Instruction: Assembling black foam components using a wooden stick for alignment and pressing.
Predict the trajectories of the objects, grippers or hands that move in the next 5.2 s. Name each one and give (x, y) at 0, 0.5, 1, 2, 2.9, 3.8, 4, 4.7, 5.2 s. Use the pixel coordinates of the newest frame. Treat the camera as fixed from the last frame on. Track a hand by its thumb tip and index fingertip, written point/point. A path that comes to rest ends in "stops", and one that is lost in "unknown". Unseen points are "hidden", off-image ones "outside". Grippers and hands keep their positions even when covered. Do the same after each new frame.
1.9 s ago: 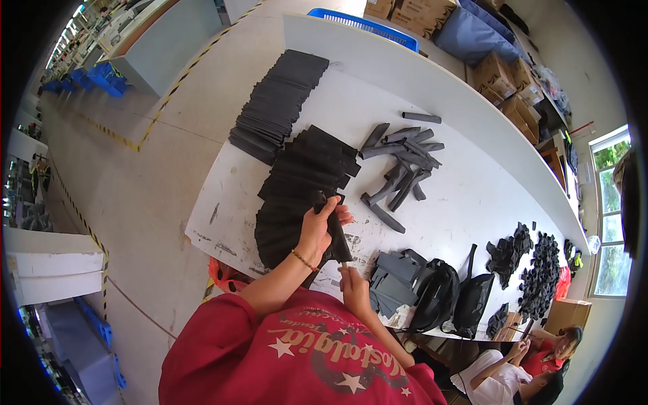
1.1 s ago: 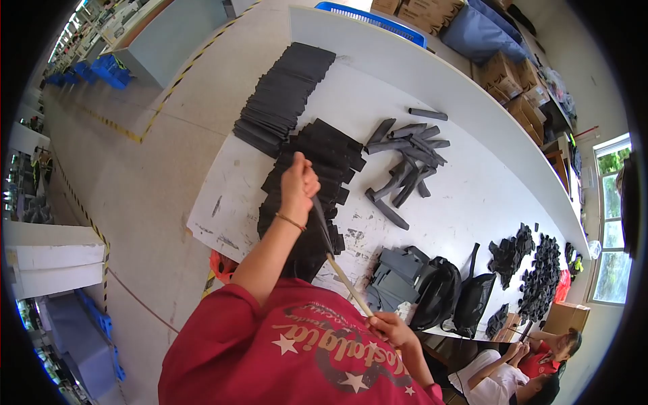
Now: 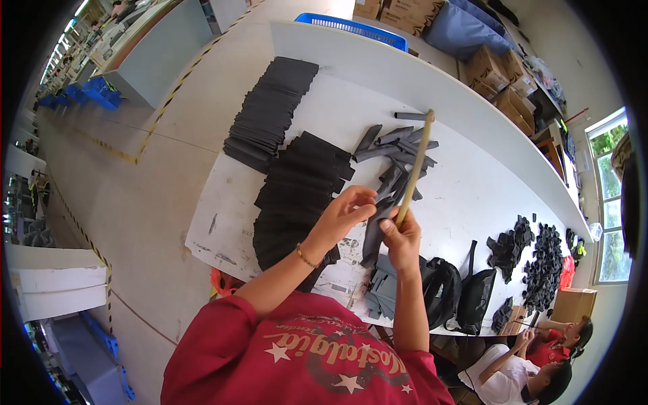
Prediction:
wooden stick: (416, 169) (368, 171) (389, 193) (427, 171) (357, 248) (329, 237) (328, 254) (327, 277) (389, 199)
black fabric sleeve: (376, 233) (364, 231) (365, 249) (401, 148) stops
black fabric sleeve: hidden hidden hidden (314, 251) (310, 242) (326, 236) (320, 236) (302, 229) (345, 246)
left hand: (361, 197)/(366, 195) (372, 218)/(372, 216) (368, 228)/(367, 228) (322, 250)/(320, 246) (310, 241)/(308, 238) (320, 217)/(327, 219) (317, 207)/(321, 212) (282, 185)/(293, 197) (305, 197)/(315, 204)
right hand: (384, 220)/(389, 217) (378, 212)/(381, 213) (374, 233)/(375, 235) (425, 198)/(420, 198) (394, 260)/(393, 254) (341, 272)/(339, 263) (340, 283)/(335, 282) (352, 312)/(349, 319) (354, 253)/(360, 236)

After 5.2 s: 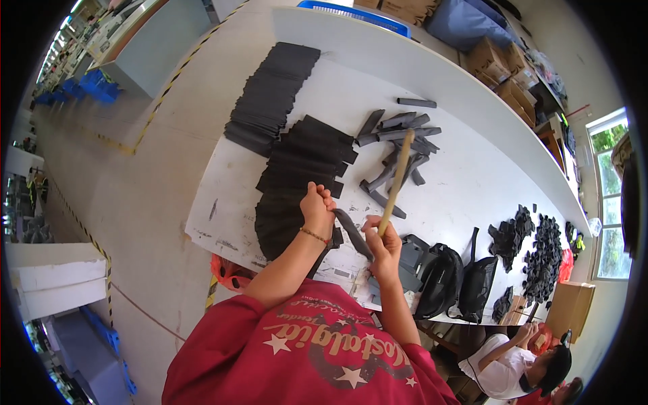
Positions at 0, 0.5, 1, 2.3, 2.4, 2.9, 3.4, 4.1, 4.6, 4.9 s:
wooden stick: (396, 183) (419, 168) (413, 154) (323, 212) (323, 208) (341, 250) (360, 298) (414, 175) (388, 158) (359, 233)
black fabric sleeve: (351, 230) (375, 216) (408, 139) (405, 125) stops
black fabric sleeve: hidden hidden (313, 225) (324, 217) (323, 215) (326, 222) (310, 219) (379, 214) (384, 137) (387, 136)
left hand: (310, 181)/(320, 188) (373, 236)/(371, 251) (317, 223)/(315, 220) (328, 209)/(335, 210) (325, 204)/(332, 206) (314, 181)/(324, 182) (274, 159)/(287, 167) (367, 240)/(363, 250) (324, 237)/(322, 229) (314, 233)/(311, 228)
right hand: (360, 237)/(366, 219) (386, 206)/(388, 210) (408, 180)/(402, 185) (345, 246)/(342, 235) (343, 245)/(342, 235) (359, 283)/(355, 285) (374, 312)/(374, 313) (391, 197)/(392, 201) (392, 197)/(398, 188) (397, 250)/(394, 243)

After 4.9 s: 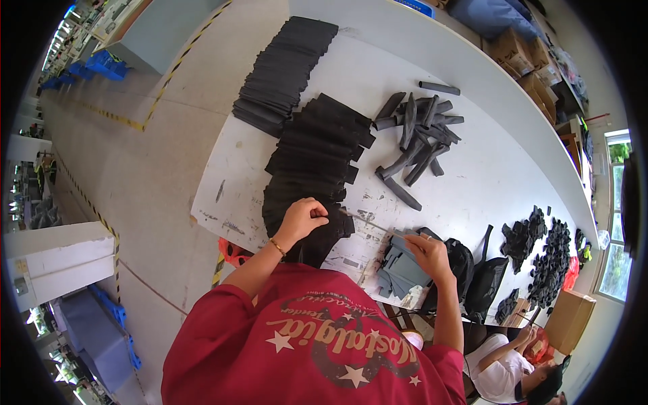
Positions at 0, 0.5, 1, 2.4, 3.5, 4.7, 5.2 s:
wooden stick: (373, 224) (352, 227) (331, 199) (331, 180) (480, 166) (437, 165) (420, 161)
black fabric sleeve: (326, 215) (354, 230) (331, 205) (346, 199) (400, 211) (401, 206) (383, 217)
left hand: (326, 220)/(323, 215) (359, 238)/(361, 231) (329, 195)/(336, 193) (326, 162)/(333, 167) (369, 220)/(362, 225) (385, 241)/(379, 254) (391, 192)/(393, 189)
right hand: (411, 244)/(409, 237) (369, 239)/(365, 229) (350, 239)/(346, 232) (356, 215)/(358, 205) (438, 206)/(433, 209) (412, 206)/(408, 215) (395, 207)/(398, 211)

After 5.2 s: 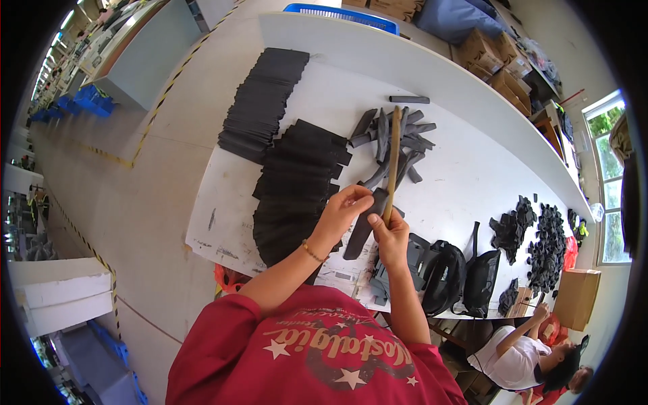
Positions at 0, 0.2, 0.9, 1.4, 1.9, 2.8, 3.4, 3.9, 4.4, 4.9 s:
wooden stick: (393, 167) (402, 157) (363, 233) (331, 226) (327, 222) (343, 255) (336, 183) (416, 226) (465, 149) (458, 140)
black fabric sleeve: (366, 224) (375, 213) (370, 128) stops
black fabric sleeve: hidden hidden (314, 230) (333, 226) (325, 223) (320, 220) (336, 204) (362, 258) (398, 220) (405, 215)
left hand: (369, 199)/(371, 197) (306, 157)/(312, 163) (311, 231)/(309, 226) (360, 244)/(360, 239) (316, 205)/(322, 206) (319, 185)/(324, 192) (321, 179)/(329, 189) (294, 169)/(305, 176) (379, 255)/(377, 269) (349, 234)/(353, 243)
right hand: (375, 212)/(379, 216) (389, 202)/(389, 209) (402, 249)/(401, 242) (356, 248)/(355, 243) (345, 257)/(343, 253) (368, 293)/(361, 289) (344, 224)/(346, 220) (371, 285)/(374, 285) (433, 185)/(425, 190) (436, 181)/(429, 186)

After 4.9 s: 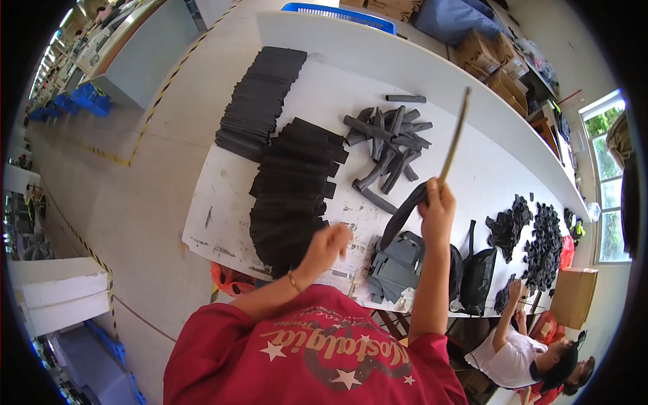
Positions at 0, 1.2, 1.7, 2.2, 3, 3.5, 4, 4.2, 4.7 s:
wooden stick: (455, 141) (432, 115) (361, 232) (329, 229) (334, 254) (333, 259) (349, 257) (337, 189) (495, 183)
black fabric sleeve: (402, 215) (414, 101) (396, 86) stops
black fabric sleeve: hidden (318, 234) (315, 227) (340, 237) (321, 225) (319, 227) (337, 233) (336, 224) (417, 200)
left hand: (347, 232)/(350, 241) (323, 234)/(319, 230) (312, 228)/(310, 227) (347, 236)/(344, 227) (314, 193)/(315, 200) (313, 195)/(319, 208) (317, 189)/(318, 199) (321, 193)/(331, 197) (369, 258)/(357, 272)
right hand: (433, 180)/(426, 186) (426, 150)/(420, 151) (399, 245)/(398, 238) (359, 251)/(353, 247) (348, 284)/(344, 284) (351, 291)/(348, 294) (352, 270)/(362, 252) (341, 231)/(347, 241) (442, 196)/(433, 205)

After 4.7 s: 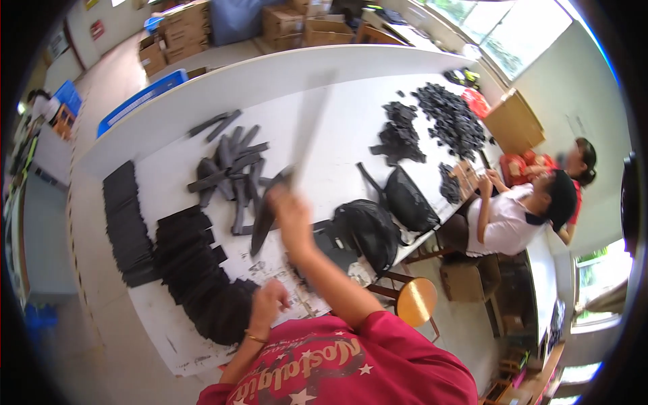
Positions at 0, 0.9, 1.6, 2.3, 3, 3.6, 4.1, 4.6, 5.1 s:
wooden stick: (312, 135) (278, 155) (264, 271) (238, 290) (267, 308) (304, 324) (199, 232) (235, 152) (208, 195)
black fabric sleeve: (267, 211) (277, 231) (259, 181) stops
black fabric sleeve: hidden hidden (234, 295) (231, 294) (220, 305) (186, 298) (226, 281) (246, 250) (229, 274)
left hand: (279, 285)/(284, 300) (281, 274)/(290, 280) (233, 301)/(227, 299) (204, 297)/(192, 291) (172, 284)/(179, 283) (142, 289)/(154, 291) (190, 272)/(190, 266) (262, 290)/(272, 302) (209, 246)/(217, 247)
right hand: (274, 194)/(275, 207) (272, 203)/(273, 213) (302, 259)/(298, 254) (276, 294)/(275, 296) (293, 312)/(293, 314) (336, 322)/(337, 322) (231, 265)/(233, 264) (238, 197)/(237, 204) (225, 241)/(230, 250)

